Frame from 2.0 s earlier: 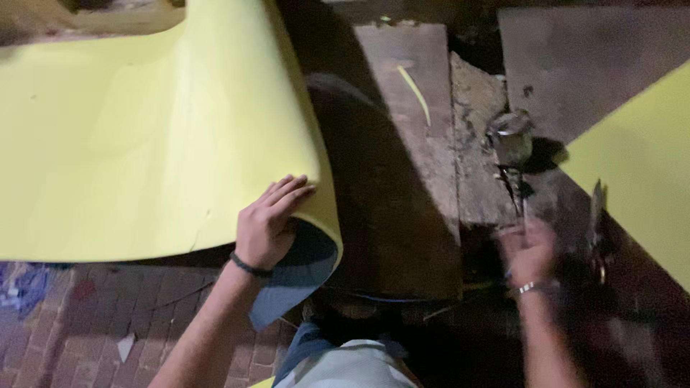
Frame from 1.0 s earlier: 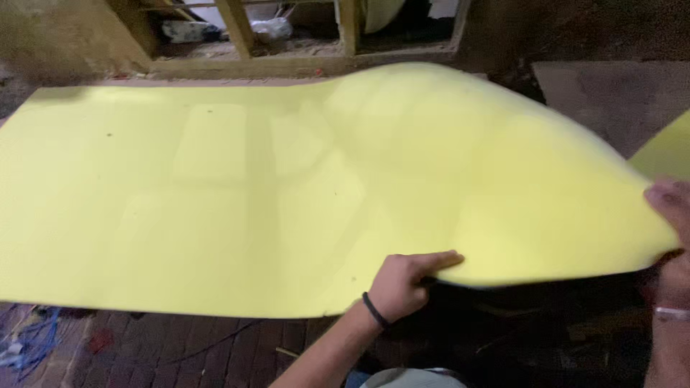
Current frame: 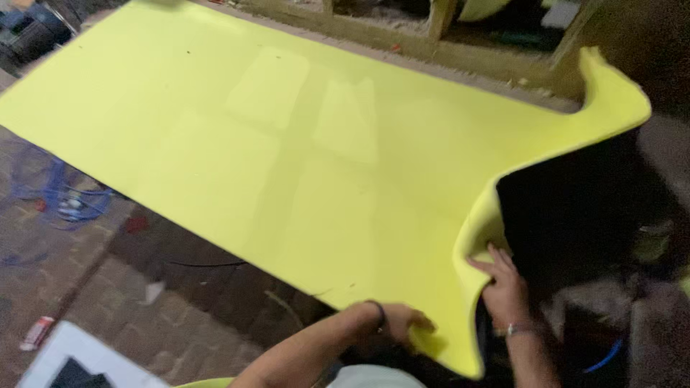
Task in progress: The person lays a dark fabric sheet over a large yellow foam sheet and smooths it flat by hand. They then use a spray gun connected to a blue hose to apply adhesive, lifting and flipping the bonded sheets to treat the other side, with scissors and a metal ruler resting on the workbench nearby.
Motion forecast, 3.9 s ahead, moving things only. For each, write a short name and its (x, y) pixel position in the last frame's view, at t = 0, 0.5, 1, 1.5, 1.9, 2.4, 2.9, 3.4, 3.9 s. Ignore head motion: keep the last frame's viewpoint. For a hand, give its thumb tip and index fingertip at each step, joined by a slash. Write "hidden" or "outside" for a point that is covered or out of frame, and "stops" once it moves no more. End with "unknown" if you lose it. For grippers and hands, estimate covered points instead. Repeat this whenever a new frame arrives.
large yellow foam sheet with dark fabric backing: (313, 172) (306, 160) (346, 173) (320, 175) (306, 167) (316, 170) (317, 169) (253, 159) (253, 159)
glue-crusted metal spray gun: (658, 272) (658, 272) (648, 277) (636, 271) (648, 280) (645, 275) (639, 289) (312, 180) (148, 153)
blue air hose: (606, 359) (606, 359) (606, 359) outside outside outside outside (157, 366) outside
left hand: (417, 340)/(431, 330) (442, 273)/(436, 242) (414, 295)/(407, 249) (394, 295)/(401, 245) (403, 294)/(400, 246) (408, 293)/(403, 245) (411, 288)/(405, 254) (326, 301)/(326, 270) (179, 264)/(178, 239)
right hand: (491, 282)/(470, 263) (441, 317)/(434, 297) (627, 303)/(652, 311) (604, 294)/(632, 300) (619, 303)/(647, 310) (611, 291)/(646, 296) (594, 324)/(617, 325) (304, 218)/(321, 213) (164, 204)/(161, 201)

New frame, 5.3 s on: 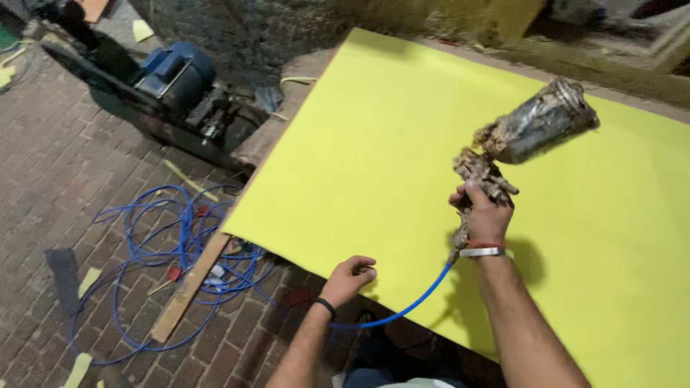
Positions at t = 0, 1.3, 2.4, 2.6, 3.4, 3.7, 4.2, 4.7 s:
large yellow foam sheet with dark fabric backing: (528, 205) (639, 263) outside (682, 287) (625, 274) (617, 257) (574, 252) (564, 245)
glue-crusted metal spray gun: (507, 149) outside outside outside outside outside outside outside
blue air hose: (394, 316) outside outside outside outside outside (686, 370) (656, 362)
left hand: (375, 272)/(374, 263) (490, 261)/(504, 250) (443, 298)/(449, 285) (415, 277)/(403, 270) (560, 200)/(555, 166) (608, 165)/(602, 134) (566, 188)/(569, 169) (552, 189)/(552, 167)
right hand: (469, 182)/(468, 185) outside outside outside outside outside (682, 269)/(667, 262) (674, 246)/(671, 246)

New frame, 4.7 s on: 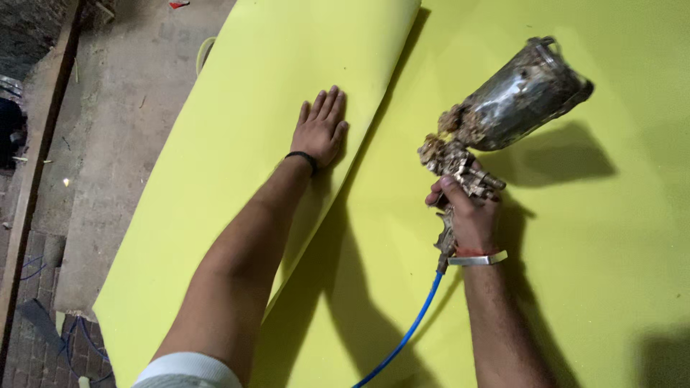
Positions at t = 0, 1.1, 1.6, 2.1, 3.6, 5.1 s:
large yellow foam sheet with dark fabric backing: (388, 183) (359, 193) (353, 234) (340, 242) (189, 237) (210, 226)
glue-crusted metal spray gun: (485, 131) (426, 222) (395, 302) (358, 346) (272, 273) (227, 296)
blue air hose: (404, 339) outside outside outside outside outside
left hand: (345, 122)/(342, 91) (265, 288)/(260, 256) (249, 330)/(247, 297) (234, 354)/(238, 323) outside outside
right hand: (446, 175)/(448, 172) (399, 267)/(401, 257) (371, 345)/(371, 336) outside (260, 326)/(258, 302) (214, 337)/(223, 319)

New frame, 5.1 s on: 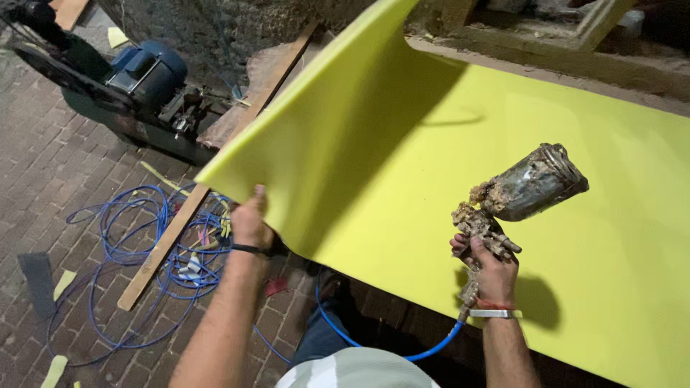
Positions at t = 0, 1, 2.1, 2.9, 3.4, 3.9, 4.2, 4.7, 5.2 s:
large yellow foam sheet with dark fabric backing: (442, 183) (398, 170) stops
glue-crusted metal spray gun: (501, 207) (353, 117) (346, 127) (347, 139) (345, 133) (324, 144) (339, 142) (310, 139) (343, 80)
blue air hose: (415, 357) (248, 236) (290, 212) (288, 242) (246, 262) (245, 297) (258, 302) (281, 327) (283, 267)
long wooden slat: (210, 178) (274, 108) (269, 134) (272, 118) (232, 202) (223, 244) (204, 253) stops
left hand: (261, 188)/(257, 179) (275, 121)/(277, 114) (262, 90)/(249, 70) (277, 146)/(263, 140) (234, 201)/(223, 197) (221, 225)/(198, 219) (248, 291)/(262, 302) (194, 321)/(187, 328) (217, 277)/(213, 284)
right hand: (474, 236)/(471, 231) (329, 139)/(330, 140) (319, 151)/(322, 152) (322, 163)/(323, 162) (323, 156)/(328, 156) (306, 171)/(308, 173) (317, 168)/(315, 169) (305, 175)/(310, 177) (332, 119)/(338, 120)

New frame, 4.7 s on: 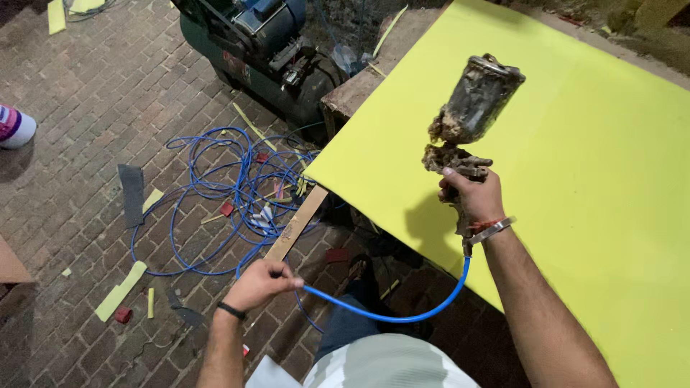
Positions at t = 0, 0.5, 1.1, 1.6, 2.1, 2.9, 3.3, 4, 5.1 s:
glue-crusted metal spray gun: (466, 131) (526, 72) (576, 11) (663, 42) outside outside outside (632, 111) (533, 120)
blue air hose: (388, 319) (398, 259) (428, 211) (478, 229) (544, 272) (554, 305) (483, 283) (477, 306) (387, 284)
long wooden slat: (304, 213) (304, 213) (304, 213) (304, 213) (304, 213) (304, 213) (304, 213) (340, 212) (357, 104)
left hand: (298, 285)/(288, 289) (323, 248)/(316, 252) (350, 246)/(349, 253) (380, 268)/(372, 271) (423, 290)/(413, 296) (391, 339)/(398, 338) (299, 361)/(298, 356) (320, 247)/(300, 223) (309, 172)/(318, 181)
right hand: (447, 170)/(450, 172) (494, 113)/(499, 116) (533, 50)/(538, 54) (610, 75)/(613, 82) outside outside (682, 155)/(677, 153) (595, 145)/(590, 145) (497, 152)/(494, 152)

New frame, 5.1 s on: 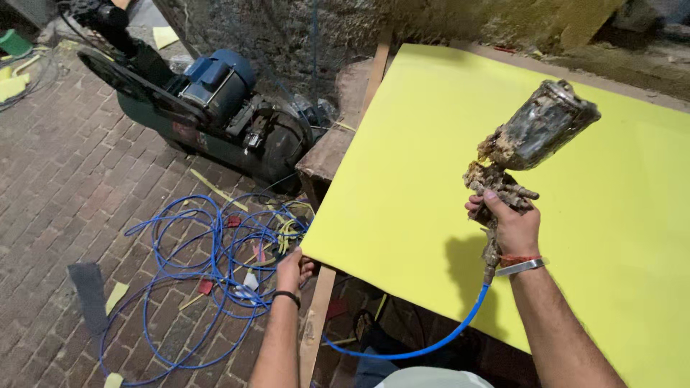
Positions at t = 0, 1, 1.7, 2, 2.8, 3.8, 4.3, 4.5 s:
large yellow foam sheet with dark fabric backing: (528, 210) (568, 211) (532, 219) (547, 224) (564, 228) (531, 232) stops
glue-crusted metal spray gun: (515, 157) (523, 177) (441, 208) (445, 208) (447, 204) (495, 205) (666, 137) outside
blue air hose: (415, 354) (491, 339) (398, 373) (401, 357) (402, 351) (387, 350) (507, 300) (536, 304)
long wooden slat: (327, 275) (327, 275) (327, 275) (327, 275) (360, 160) (317, 300) stops
left hand: (296, 240)/(307, 246) (373, 282)/(368, 279) (373, 259)/(371, 257) (406, 273)/(405, 267) (333, 264)/(323, 231) (328, 277)/(309, 254) (434, 321)/(435, 328) (408, 338)/(397, 353)
right hand: (488, 192)/(484, 191) (500, 209)/(494, 210) (406, 254)/(416, 245) (413, 252)/(422, 244) (414, 251)/(432, 230) (468, 230)/(466, 227) (625, 160)/(618, 160) (666, 151)/(667, 150)

